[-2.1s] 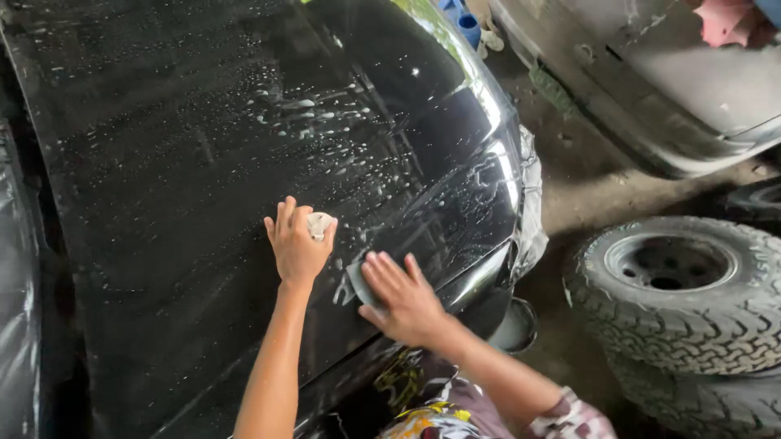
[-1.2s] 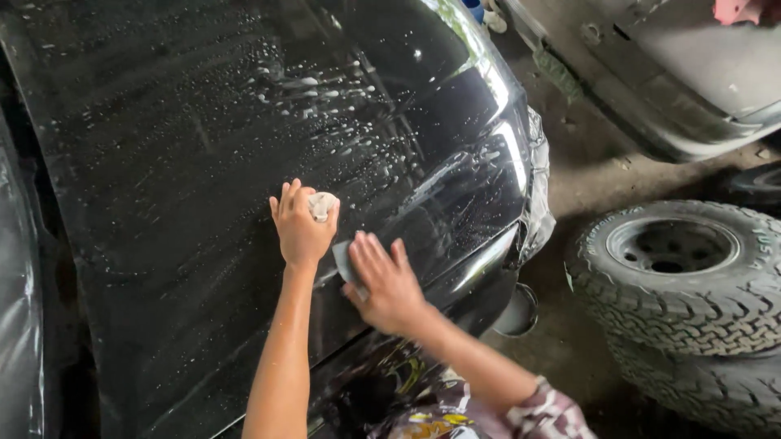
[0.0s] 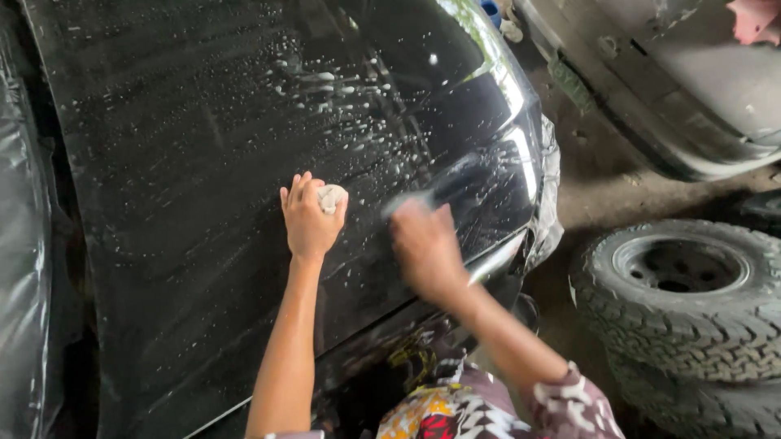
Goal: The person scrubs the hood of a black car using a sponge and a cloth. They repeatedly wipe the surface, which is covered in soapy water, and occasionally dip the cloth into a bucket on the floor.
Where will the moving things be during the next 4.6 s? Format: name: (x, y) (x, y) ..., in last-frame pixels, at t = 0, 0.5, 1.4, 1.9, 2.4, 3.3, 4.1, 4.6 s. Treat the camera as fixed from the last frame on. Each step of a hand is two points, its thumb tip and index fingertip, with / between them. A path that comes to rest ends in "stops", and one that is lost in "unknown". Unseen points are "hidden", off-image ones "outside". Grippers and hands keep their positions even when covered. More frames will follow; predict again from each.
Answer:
gray sanding sponge pad: (406, 206) (413, 201) (442, 209) (496, 172) (455, 177) (401, 224) (409, 216) (465, 171)
right hand: (405, 246)/(397, 224) (429, 231)/(410, 218) (448, 208)/(441, 191) (491, 172)/(494, 159) (454, 185)/(439, 181) (406, 246)/(383, 228) (420, 229)/(400, 209) (463, 191)/(448, 170)

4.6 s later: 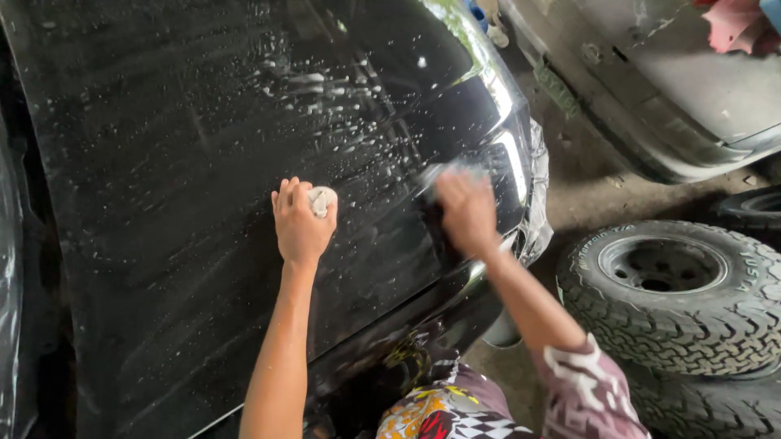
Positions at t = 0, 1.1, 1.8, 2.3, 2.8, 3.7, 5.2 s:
crumpled white cloth: (322, 201) (313, 201) (278, 223) (202, 263) (208, 266) (227, 252) (202, 290)
gray sanding sponge pad: (454, 178) (368, 236) (345, 263) (288, 287) (308, 281) (412, 235) (259, 330)
left hand: (331, 200)/(310, 185) (324, 201)/(301, 187) (289, 216)/(270, 208) (219, 254)/(186, 251) (219, 260)/(185, 256) (242, 249)/(210, 240) (224, 301)/(207, 276)
right hand: (452, 198)/(438, 177) (368, 267)/(352, 251) (354, 280)/(342, 258) (299, 308)/(288, 288) (308, 310)/(299, 289) (397, 262)/(391, 255) (275, 355)/(256, 331)

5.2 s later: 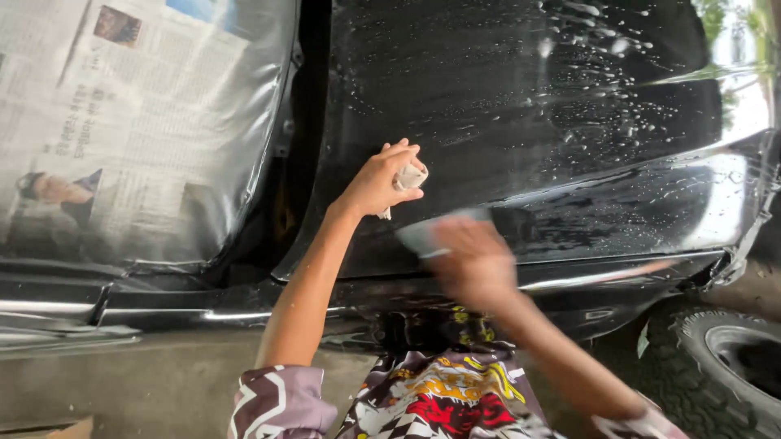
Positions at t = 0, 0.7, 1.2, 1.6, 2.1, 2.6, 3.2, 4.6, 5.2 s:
crumpled white cloth: (410, 177) (402, 192) (467, 218) (497, 219) (500, 227) (513, 227) (517, 227) (508, 231) (508, 231)
gray sanding sponge pad: (437, 232) (456, 229) (555, 224) (624, 260) (610, 228) (649, 218) (634, 226) (679, 247) (603, 254)
left hand: (420, 195)/(420, 168) (414, 210)/(416, 181) (484, 231)/(483, 209) (518, 225)/(513, 210) (515, 233)/(514, 216) (520, 230)/(526, 212) (524, 230)/(528, 214) (520, 233)/(520, 218) (521, 233)/(521, 218)
right hand: (438, 259)/(435, 231) (471, 241)/(473, 231) (566, 231)/(571, 216) (593, 257)/(605, 252) (585, 245)/(615, 220) (634, 232)/(657, 208) (602, 242)/(642, 227) (639, 242)/(691, 247) (579, 255)/(629, 252)

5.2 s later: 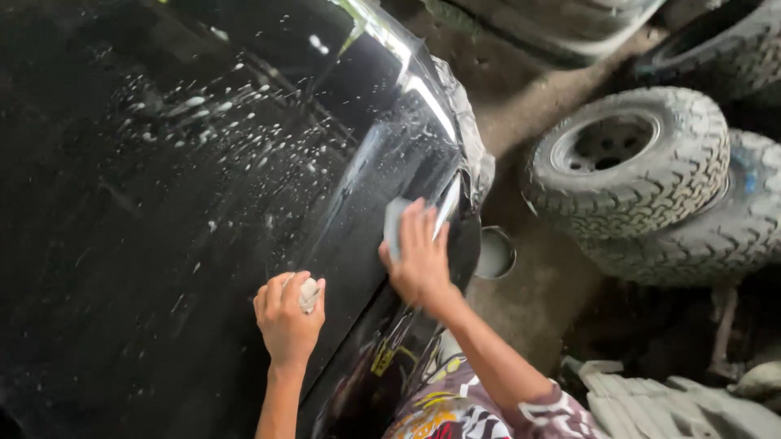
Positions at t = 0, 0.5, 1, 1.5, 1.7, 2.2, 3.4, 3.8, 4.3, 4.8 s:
crumpled white cloth: (309, 294) (350, 232) (382, 198) (359, 165) (361, 162) (360, 164) (360, 159) (361, 160) (358, 158) (353, 155)
gray sanding sponge pad: (398, 226) (385, 217) (411, 140) (420, 122) (387, 193) (418, 108) (448, 159) (448, 131) (447, 140) (449, 186)
left hand: (321, 282)/(307, 275) (356, 232)/(354, 214) (393, 198)/(384, 192) (368, 158)/(355, 145) (369, 156)/(355, 142) (368, 157)/(356, 146) (366, 154)/(353, 141) stops
right hand: (383, 244)/(412, 206) (376, 239)/(395, 196) (390, 173)/(413, 133) (404, 140)/(432, 108) (378, 218)/(397, 168) (408, 125)/(435, 91) (435, 170)/(457, 137) (437, 144)/(459, 119) (437, 157)/(459, 129) (431, 202)/(463, 169)

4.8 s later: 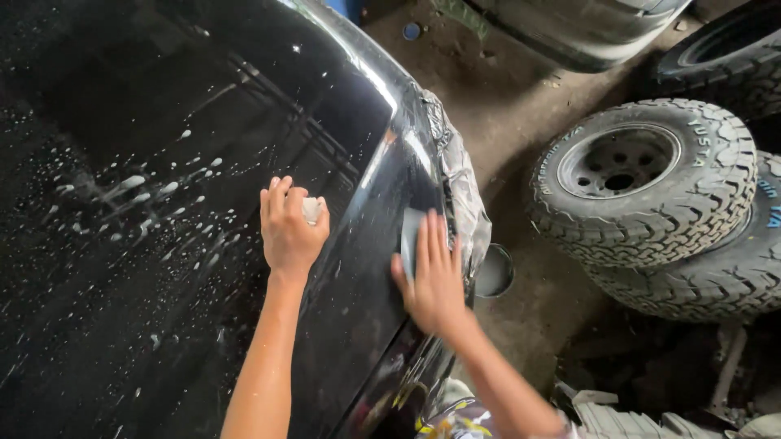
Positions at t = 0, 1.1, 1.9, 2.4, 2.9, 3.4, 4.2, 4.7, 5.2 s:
gray sanding sponge pad: (415, 240) (364, 181) (377, 161) (358, 211) (389, 155) (362, 191) (373, 267) (383, 161) (397, 122)
right hand: (395, 260)/(429, 219) (359, 207)/(376, 163) (372, 188)/(393, 144) (396, 237)/(357, 221) (404, 205)/(383, 170) (392, 223)/(366, 191) (371, 261)/(357, 221) (378, 178)/(388, 137) (387, 146)/(400, 112)

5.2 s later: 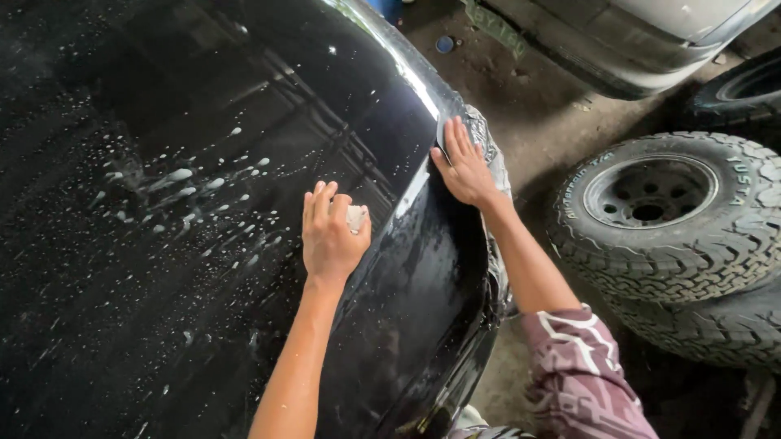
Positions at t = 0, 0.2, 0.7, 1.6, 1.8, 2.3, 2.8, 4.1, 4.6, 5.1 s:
crumpled white cloth: (355, 218) (355, 215) (357, 213) (355, 216) (349, 224) (335, 230) (335, 233) (343, 224) (346, 222) (351, 226)
gray sanding sponge pad: (444, 137) (441, 231) (454, 184) (457, 142) (456, 201) (386, 328) (433, 280) (414, 324) (447, 274) (437, 235)
left hand: (364, 213)/(347, 201) (364, 207)/(348, 196) (364, 209)/(349, 197) (361, 209)/(347, 200) (357, 215)/(342, 207) (345, 225)/(330, 215) (343, 226)/(329, 219) (349, 221)/(335, 213) (353, 220)/(337, 210) (356, 224)/(342, 218)
right hand: (432, 159)/(447, 126) (435, 255)/(443, 215) (446, 193)/(466, 161) (449, 156)/(468, 133) (443, 218)/(468, 187) (387, 349)/(407, 300) (413, 305)/(441, 265) (399, 343)/(431, 307) (427, 288)/(466, 257) (425, 253)/(455, 216)

